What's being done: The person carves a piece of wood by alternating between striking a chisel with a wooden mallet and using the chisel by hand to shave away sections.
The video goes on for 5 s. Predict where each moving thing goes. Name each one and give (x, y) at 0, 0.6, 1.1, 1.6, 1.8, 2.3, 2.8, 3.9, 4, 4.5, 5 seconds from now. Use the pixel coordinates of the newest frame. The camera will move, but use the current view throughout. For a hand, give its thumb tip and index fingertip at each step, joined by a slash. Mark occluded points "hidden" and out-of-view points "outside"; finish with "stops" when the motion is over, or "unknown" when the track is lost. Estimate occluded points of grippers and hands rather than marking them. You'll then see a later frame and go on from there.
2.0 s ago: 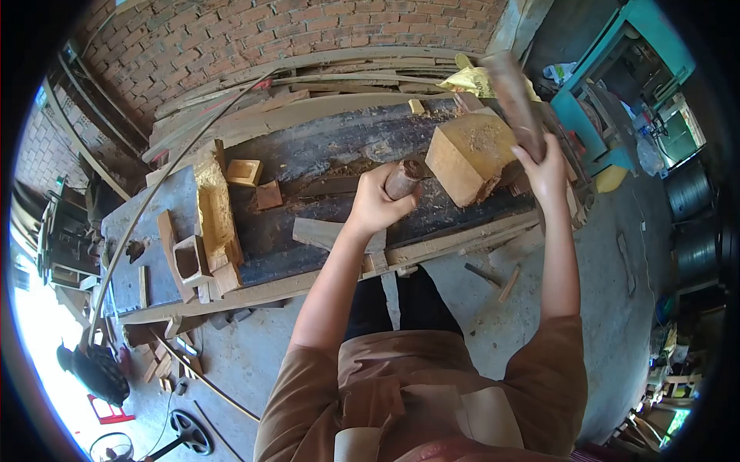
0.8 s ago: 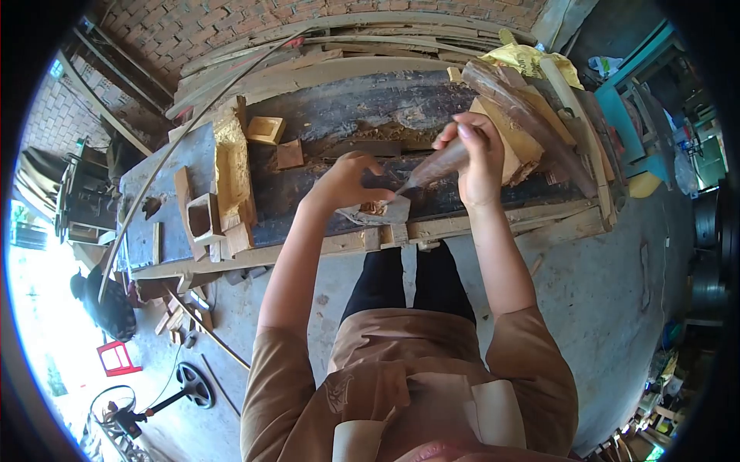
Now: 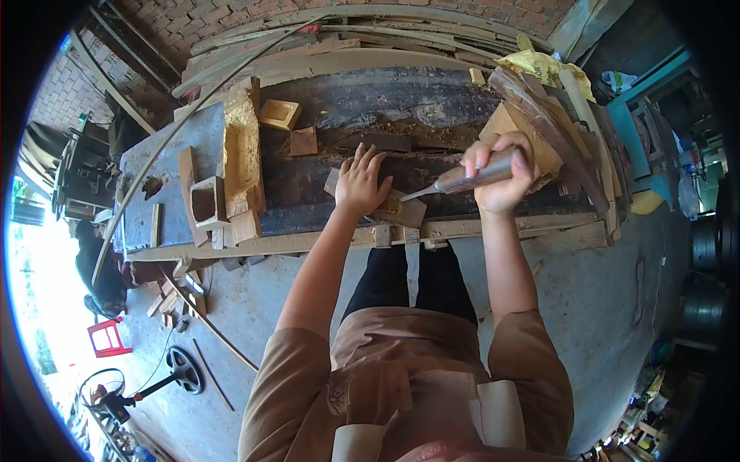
wooden-handled chisel: (459, 178) (422, 147) (420, 133) (448, 160) (451, 178) (458, 166) (428, 163) (437, 206) (439, 202) (471, 168) (481, 151)
flat wood piece with carved hollow: (376, 200) (378, 200) (380, 199) (383, 204) (386, 211) (385, 207) (388, 207) (418, 240) (410, 238) (410, 198) (424, 179)
left hand: (389, 177)/(381, 152) (385, 175)/(382, 153) (391, 171)/(385, 159) (384, 167)/(366, 141) (395, 171)/(388, 145) (396, 171)/(391, 146) (397, 171)/(392, 148) (390, 249)/(375, 236) (390, 264)/(371, 243) (402, 247)/(376, 222) (419, 214)/(388, 180)
right hand: (520, 153)/(498, 147) (436, 91)/(421, 101) (437, 71)/(420, 85) (487, 103)/(472, 115) (502, 125)/(484, 133) (525, 117)/(496, 118) (455, 105)/(450, 110) (462, 157)/(459, 157) (466, 156)/(461, 156) (518, 127)/(508, 125) (522, 119)/(512, 116)

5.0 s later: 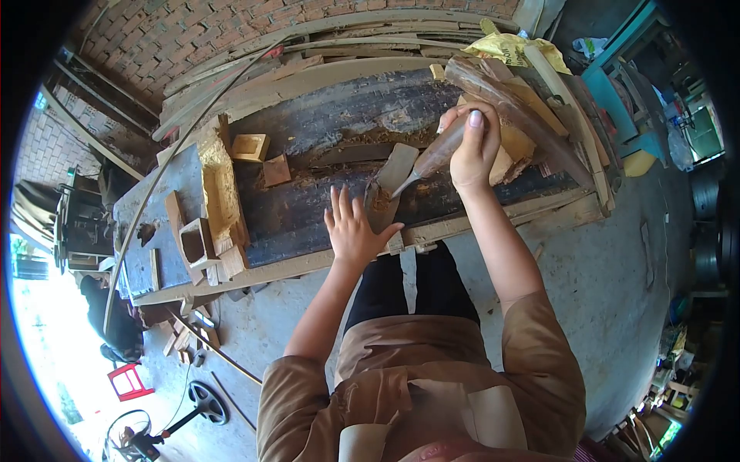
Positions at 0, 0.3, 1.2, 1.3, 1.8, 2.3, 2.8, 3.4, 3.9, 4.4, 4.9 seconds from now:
wooden-handled chisel: (435, 155) (437, 155) (401, 150) (401, 151) (408, 154) (399, 145) (369, 139) (392, 125) (413, 139) (435, 151) (451, 156)
long wooden club mallet: (524, 117) (524, 117) (524, 117) (524, 117) (524, 117) (524, 117) (513, 107) (523, 95) (546, 129) (602, 168) (516, 183)
flat wood piece with carved hollow: (386, 192) (386, 184) (379, 184) (380, 184) (400, 205) stops
left hand: (395, 225)/(358, 196) (399, 212)/(376, 172) (399, 206)/(363, 174) (399, 206)/(363, 175) (407, 198)/(362, 148) (424, 143)/(407, 131) (397, 134)/(383, 131) (415, 123)/(400, 121) (436, 143)/(419, 131) (453, 159)/(440, 140) (462, 166)/(453, 144)
right hand: (472, 113)/(462, 111) (471, 103)/(467, 103) (404, 104)/(412, 98) (404, 108)/(412, 101) (408, 114)/(412, 112) (460, 109)/(482, 65) (512, 121)/(528, 104) (526, 116)/(546, 106) (552, 202)/(565, 176) (539, 211)/(548, 194) (525, 230)/(539, 209)

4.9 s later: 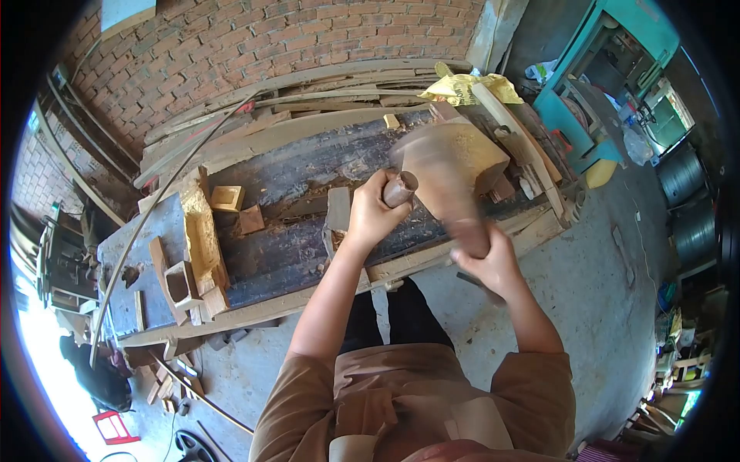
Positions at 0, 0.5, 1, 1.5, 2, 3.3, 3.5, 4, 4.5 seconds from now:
wooden-handled chisel: (395, 193) (392, 193) (393, 192) (380, 201) (380, 212) (404, 222) (397, 222) (367, 194) (400, 204)
long wooden club mallet: (454, 208) (494, 137) (472, 132) (476, 147) stops
left hand: (405, 201)/(396, 183) (407, 196)/(396, 186) (411, 197)/(397, 184) (404, 211)/(389, 187) (360, 244)/(322, 217) stops
right hand: (466, 245)/(477, 226) (495, 164)/(513, 158) (470, 131)/(480, 128) (375, 178)/(376, 174) (397, 183)/(401, 175) (454, 192)/(450, 194) (444, 189)/(442, 192) (376, 143)/(379, 153) (444, 159)/(439, 166)

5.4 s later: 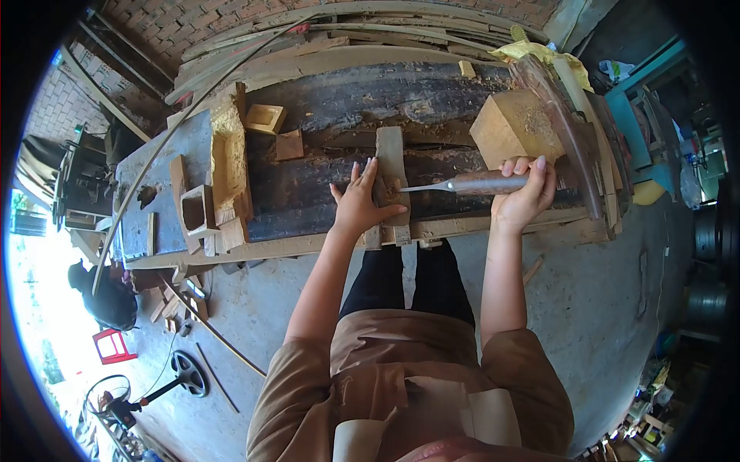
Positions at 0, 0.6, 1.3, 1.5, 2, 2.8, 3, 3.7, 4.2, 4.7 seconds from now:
wooden-handled chisel: (474, 182) (463, 183) (507, 201) (516, 203) (491, 182) (468, 168) (459, 161) (471, 144) (454, 155) (464, 149)
right hand: (544, 160)/(533, 165) (534, 158)/(525, 167) (585, 204)/(573, 208) (591, 206)/(580, 209) (564, 173)/(552, 179) (513, 144)/(506, 144) (477, 130)/(478, 134) (448, 122)/(462, 113) (538, 105)/(558, 90) (556, 132)/(578, 126)

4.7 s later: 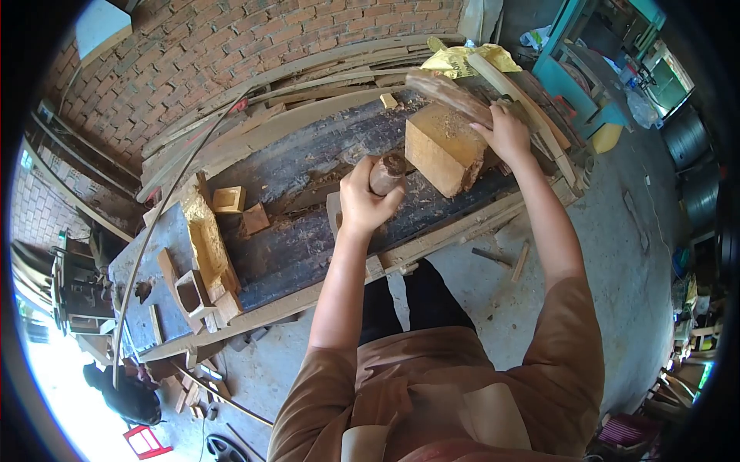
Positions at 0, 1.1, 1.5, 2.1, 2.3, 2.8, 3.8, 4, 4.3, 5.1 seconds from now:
wooden-handled chisel: (385, 177) (383, 168) (378, 167) (377, 167) (377, 166) (378, 167) (374, 170) (375, 171) (374, 172) (367, 197)
long wooden club mallet: (481, 113) (559, 170) (560, 170) (473, 177) (572, 151) (531, 151) (474, 123) (474, 119) (472, 128) (472, 128)
left hand: (397, 174)/(384, 172) (397, 172)/(386, 164) (394, 176)/(380, 163) (391, 176)/(378, 162) (391, 176)/(378, 162) (390, 177)/(378, 163) (387, 180)/(376, 164) (389, 177)/(377, 166) (389, 180)/(377, 165) (365, 238)/(318, 218)
right hand: (476, 126)/(495, 110) (488, 202)/(497, 192) (503, 191)/(510, 183) (500, 203)/(510, 185) (523, 183)/(531, 173) (498, 197)/(508, 183) (474, 141)/(493, 127) (472, 136)/(493, 122) (393, 158)/(379, 102) (378, 154)/(371, 159)

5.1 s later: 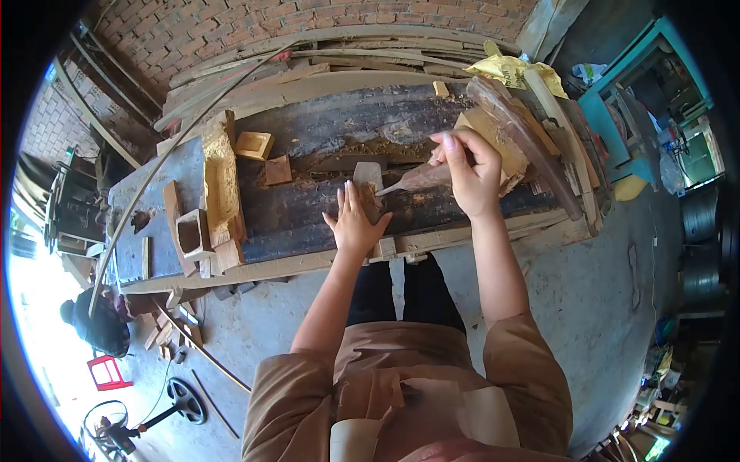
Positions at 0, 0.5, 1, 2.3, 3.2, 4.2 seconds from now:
wooden-handled chisel: (421, 178) (453, 199) (458, 197) (439, 166) (420, 150) (433, 136)
right hand: (445, 138)/(434, 141) (506, 178)/(492, 181) (524, 175)/(509, 174) (492, 113)/(477, 118) (424, 92)/(416, 99) (515, 150)/(540, 141)

